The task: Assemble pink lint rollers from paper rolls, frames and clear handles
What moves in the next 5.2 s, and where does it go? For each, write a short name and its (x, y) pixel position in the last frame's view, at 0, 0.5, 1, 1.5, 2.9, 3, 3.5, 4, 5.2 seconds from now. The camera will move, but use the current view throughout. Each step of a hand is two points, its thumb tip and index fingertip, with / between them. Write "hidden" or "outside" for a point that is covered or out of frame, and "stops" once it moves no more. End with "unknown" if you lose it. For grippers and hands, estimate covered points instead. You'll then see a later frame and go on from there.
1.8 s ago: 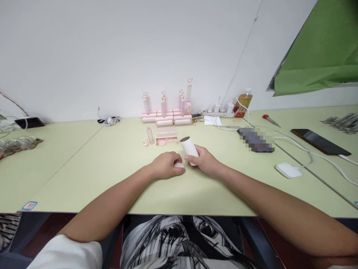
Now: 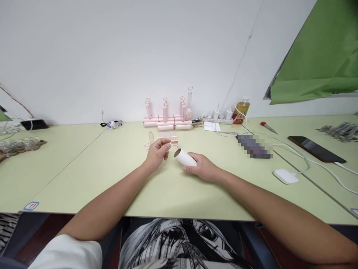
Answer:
white paper roll: (185, 158) (184, 161) (184, 161) (184, 161) (186, 161) (186, 160) (188, 157) (191, 162) (192, 163)
round pink end cap: (168, 145) (174, 150) (173, 150) (173, 151) (177, 154) (177, 153) (182, 148) (186, 150) (188, 150)
left hand: (171, 145)/(170, 143) (176, 150)/(175, 150) (177, 151)/(176, 151) (177, 151)/(176, 151) (178, 155)/(177, 153) (178, 155)/(178, 151) (180, 157)/(180, 145) (176, 160)/(175, 150) (174, 165)/(167, 166)
right hand: (183, 169)/(183, 163) (182, 172)/(182, 165) (182, 172)/(182, 165) (182, 172)/(182, 165) (182, 171)/(182, 164) (182, 170)/(182, 164) (184, 161)/(185, 159) (185, 160)/(185, 148) (185, 157)/(186, 150)

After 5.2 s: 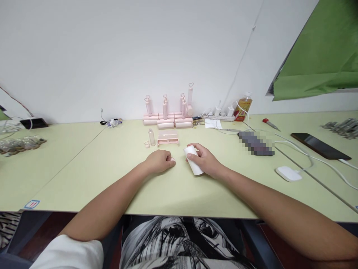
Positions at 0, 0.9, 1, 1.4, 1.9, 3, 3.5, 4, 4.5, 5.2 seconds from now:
white paper roll: (194, 161) (193, 162) (193, 162) (194, 163) (193, 162) (193, 161) (185, 162) (184, 158) (185, 154) (180, 156)
left hand: (175, 163)/(167, 164) (176, 165)/(173, 161) (177, 166)/(174, 158) (176, 167)/(172, 161) (175, 163)/(173, 161) (178, 158)/(173, 158) (180, 151)/(175, 159) (177, 147)/(172, 157) (174, 144)/(173, 155) (170, 140)/(172, 154)
right hand: (186, 155)/(186, 148) (186, 158)/(185, 149) (186, 158)/(185, 149) (185, 159)/(184, 150) (186, 158)/(185, 148) (188, 153)/(189, 150) (190, 149)/(199, 153) (190, 149)/(195, 158) (192, 146)/(192, 153) (186, 159)/(197, 164)

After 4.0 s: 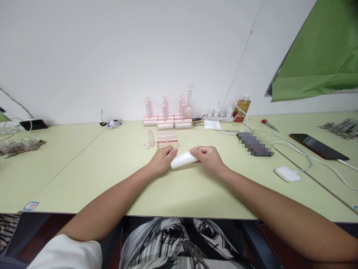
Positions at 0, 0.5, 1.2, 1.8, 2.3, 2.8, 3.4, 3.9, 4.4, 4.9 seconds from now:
white paper roll: (184, 159) (184, 155) (179, 157) (180, 154) (181, 154) (183, 150) (190, 145) (190, 146) (197, 149) (192, 150)
round pink end cap: hidden hidden hidden hidden hidden hidden hidden hidden (204, 140) (193, 141)
round pink end cap: hidden hidden hidden hidden hidden (169, 147) (177, 142) (177, 142) hidden hidden
left hand: (177, 148)/(172, 158) (174, 145)/(172, 156) (170, 141)/(172, 155) (172, 142)/(175, 154) (174, 144)/(175, 154) (178, 150)/(170, 136) (180, 159)/(177, 140) (182, 165)/(174, 138) (182, 166)/(183, 154) (167, 152)/(166, 143)
right hand: (190, 150)/(194, 158) (192, 147)/(191, 154) (185, 159)/(197, 165) (187, 155)/(193, 164) (187, 156)/(196, 164) (191, 149)/(197, 156) (196, 142)/(204, 149) (196, 143)/(204, 149) (197, 143)/(203, 138) (190, 156)/(191, 139)

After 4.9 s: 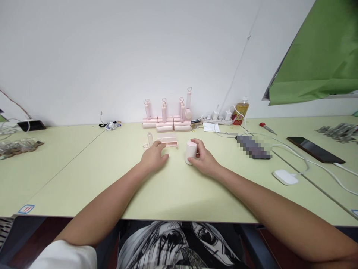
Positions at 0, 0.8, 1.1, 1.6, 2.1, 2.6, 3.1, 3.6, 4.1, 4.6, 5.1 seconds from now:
round pink end cap: (192, 143) (190, 145) (183, 150) stops
pink roller frame: (169, 144) (169, 144) (169, 144) (169, 144) (169, 144) (168, 144) (172, 144) (174, 144) (174, 150) (175, 152) (173, 156)
left hand: (166, 154)/(166, 145) (169, 158)/(168, 151) (168, 157)/(168, 150) (169, 158)/(167, 154) (167, 158)/(165, 154) (168, 157)/(165, 155) (170, 158)/(169, 153) (169, 156)/(170, 147) (169, 155)/(171, 152) (169, 158)/(167, 153) (167, 163)/(164, 161)
right hand: (190, 159)/(190, 142) (191, 157)/(187, 139) (189, 159)/(180, 145) stops

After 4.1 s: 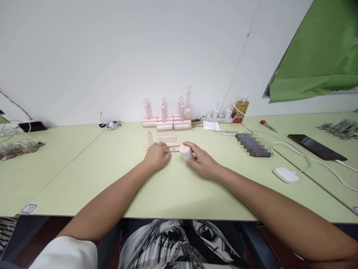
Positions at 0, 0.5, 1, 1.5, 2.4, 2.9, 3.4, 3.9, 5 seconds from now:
white paper roll: (186, 153) (187, 153) (187, 153) (186, 153) (185, 158) (184, 156) (185, 159) (185, 163) (187, 169)
pink roller frame: (173, 149) (174, 151) (173, 154) (172, 145) (170, 153) (176, 155) (178, 160) (179, 166) (182, 175)
left hand: (169, 154)/(171, 150) (169, 156)/(167, 152) (167, 162)/(165, 160) (170, 156)/(168, 152) (175, 145)/(174, 149) (176, 146)/(177, 153) (179, 146)/(179, 149) (180, 150)/(179, 147) (181, 155)/(176, 164)
right hand: (189, 160)/(182, 144) (189, 161)/(183, 144) (189, 161)/(183, 144) (188, 162)/(182, 144) (185, 159)/(186, 144) (185, 155)/(185, 147) (182, 163)/(185, 143) (183, 169)/(183, 145) (184, 175)/(176, 157)

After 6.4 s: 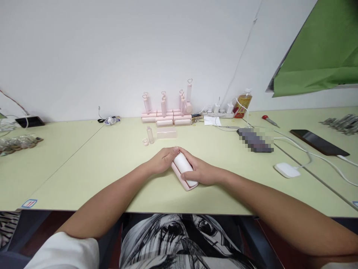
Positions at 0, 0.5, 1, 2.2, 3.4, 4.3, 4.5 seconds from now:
white paper roll: (185, 168) (187, 157) (191, 154) (193, 151) (198, 154) hidden hidden
pink roller frame: (181, 174) (181, 161) (185, 157) (193, 160) (198, 163) hidden hidden
clear handle: (150, 135) (150, 135) (150, 135) (167, 137) (189, 151) (178, 155) (177, 155)
small pink hanging loop cap: (145, 141) (145, 141) hidden hidden (178, 154) (167, 154) (167, 154)
left hand: (179, 147)/(183, 161) (173, 142)/(178, 147) (165, 137)/(165, 134) (169, 145)/(164, 147) (179, 148)/(175, 160) (168, 132)/(166, 144) (166, 131)/(164, 143)
right hand: (182, 176)/(174, 148) (182, 163)/(181, 143) (187, 154)/(185, 143) (193, 154)/(192, 146) (199, 140)/(190, 147) (188, 154)/(181, 150) (186, 157)/(179, 151)

